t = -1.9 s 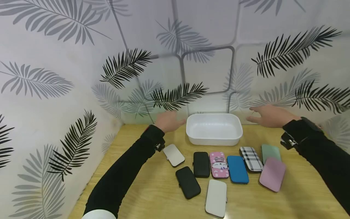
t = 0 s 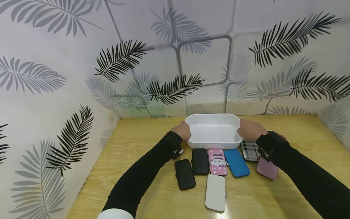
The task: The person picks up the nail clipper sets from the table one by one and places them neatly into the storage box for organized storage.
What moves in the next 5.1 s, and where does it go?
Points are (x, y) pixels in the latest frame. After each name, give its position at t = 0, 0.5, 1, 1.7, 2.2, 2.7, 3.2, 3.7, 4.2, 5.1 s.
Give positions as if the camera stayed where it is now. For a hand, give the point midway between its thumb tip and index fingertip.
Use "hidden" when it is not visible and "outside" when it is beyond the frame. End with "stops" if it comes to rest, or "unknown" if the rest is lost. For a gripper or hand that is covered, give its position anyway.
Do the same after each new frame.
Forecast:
black and white plaid case: (249, 151) (249, 151) (249, 151) (251, 140) (245, 122) (224, 132) (226, 136) stops
pink cartoon case with plain pink back: (267, 168) (267, 168) (267, 168) (267, 168) (267, 168) (267, 168) (267, 168) (267, 168) (267, 168) (260, 166)
right hand: (236, 127) (235, 126) (236, 129) (242, 138) (234, 121) (218, 131) (220, 135) (219, 136) (220, 132) (248, 161)

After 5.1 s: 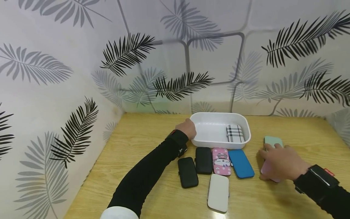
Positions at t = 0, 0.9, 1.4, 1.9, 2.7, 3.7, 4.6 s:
white plastic storage box: (220, 130) (220, 130) (220, 130) (207, 130) (215, 120) (212, 122) (220, 124)
pink cartoon case with plain pink back: (267, 169) (262, 154) (234, 123) (215, 129) (216, 134) (218, 136) (220, 136)
right hand: (254, 163) (247, 151) (225, 124) (210, 128) (211, 132) (214, 135) (254, 140)

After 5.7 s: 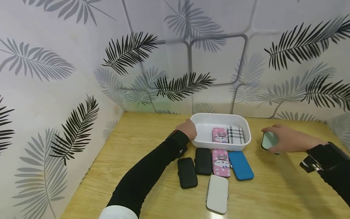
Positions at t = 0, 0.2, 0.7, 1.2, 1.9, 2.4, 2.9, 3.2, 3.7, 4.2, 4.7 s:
white plastic storage box: (220, 125) (221, 125) (219, 124) (205, 128) (212, 145) (212, 145) (213, 145) (214, 145) (215, 145) (218, 119) (216, 122)
mint green case: (270, 142) (266, 135) (235, 128) (212, 133) (209, 138) (210, 139) (208, 139) (208, 140) (202, 136) (203, 136) (206, 134)
right hand: (257, 139) (252, 133) (228, 126) (208, 131) (206, 134) (205, 135) (197, 136) (198, 134) (198, 134) (199, 132) (218, 135)

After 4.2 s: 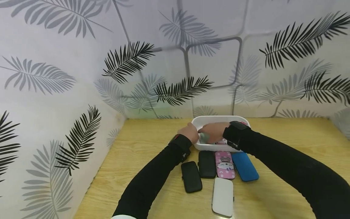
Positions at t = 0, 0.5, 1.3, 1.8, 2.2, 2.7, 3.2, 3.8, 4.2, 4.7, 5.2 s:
blue case: (245, 167) (245, 167) (245, 167) (243, 169) (244, 172) (247, 161) (238, 133) (234, 134) (235, 136) (235, 136) hidden
right hand: (201, 135) (219, 136) (232, 166) (233, 165) (233, 166) (236, 160) (229, 134) (228, 134) (229, 137) (229, 137) (225, 141)

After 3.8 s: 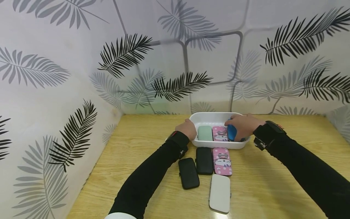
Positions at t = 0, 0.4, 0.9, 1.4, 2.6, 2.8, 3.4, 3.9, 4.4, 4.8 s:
white plastic storage box: (218, 122) (218, 123) (219, 122) (218, 122) (220, 122) (220, 122) (220, 122) (219, 120) (207, 121) (207, 120)
blue case: (232, 131) (233, 134) (234, 133) hidden (240, 136) stops
pink polka-dot cartoon case: (222, 161) (222, 161) (222, 161) (222, 161) (227, 166) (228, 167) (231, 170) (226, 146) (219, 130) (215, 133)
right hand: (226, 131) (227, 134) (227, 134) (223, 138) (222, 165) (223, 165) (224, 168) (217, 146) (210, 128) (210, 133)

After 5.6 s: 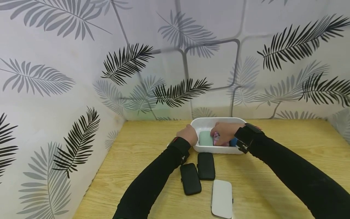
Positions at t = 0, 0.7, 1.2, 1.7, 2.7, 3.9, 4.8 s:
white plastic storage box: (209, 125) (211, 125) (218, 125) stops
white case with yellow cartoon front: (222, 199) (222, 199) (222, 199) (222, 199) (222, 199) (228, 194) (206, 129)
left hand: (191, 129) (191, 129) (191, 128) (191, 129) (219, 151) (231, 190) (209, 128)
right hand: (211, 139) (212, 139) (222, 134) (242, 134) stops

